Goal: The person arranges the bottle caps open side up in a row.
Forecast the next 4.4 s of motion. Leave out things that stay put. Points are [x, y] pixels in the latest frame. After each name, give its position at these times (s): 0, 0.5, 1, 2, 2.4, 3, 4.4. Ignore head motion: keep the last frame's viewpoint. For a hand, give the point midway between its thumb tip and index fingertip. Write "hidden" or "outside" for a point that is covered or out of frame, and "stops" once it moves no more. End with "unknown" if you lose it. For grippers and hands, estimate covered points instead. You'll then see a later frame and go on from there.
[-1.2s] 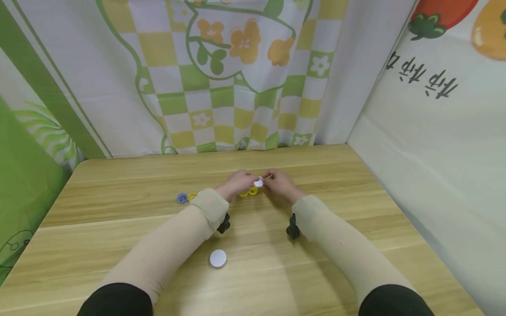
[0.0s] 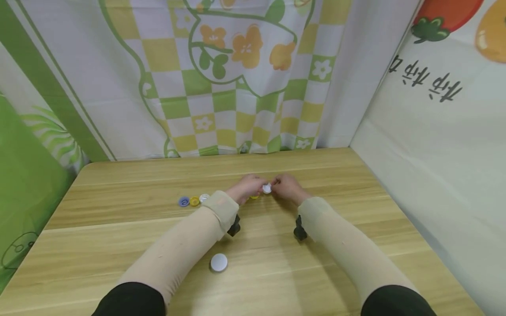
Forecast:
large white bottle cap: [219, 262] [219, 262] [219, 262] [219, 262] [219, 262] [219, 262] [225, 247]
left hand: [272, 184] [271, 186] [269, 184] [239, 193] [224, 212] [212, 241] [223, 245]
right hand: [275, 188] [275, 191] [273, 191] [274, 192] [268, 200] [242, 237] [233, 247]

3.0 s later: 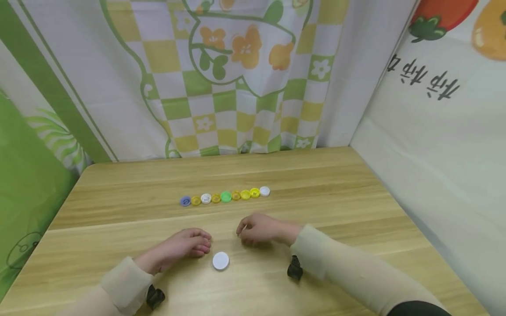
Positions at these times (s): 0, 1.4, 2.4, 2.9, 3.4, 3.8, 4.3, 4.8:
large white bottle cap: [221, 261] [226, 245] [234, 214] [244, 202] [256, 193] [264, 190] [272, 188] [277, 187]
left hand: [214, 239] [225, 243] [234, 213] [242, 199] [254, 190] [262, 187] [274, 185] [279, 181]
right hand: [243, 236] [234, 246] [241, 214] [253, 198] [265, 190] [272, 187] [280, 185] [285, 185]

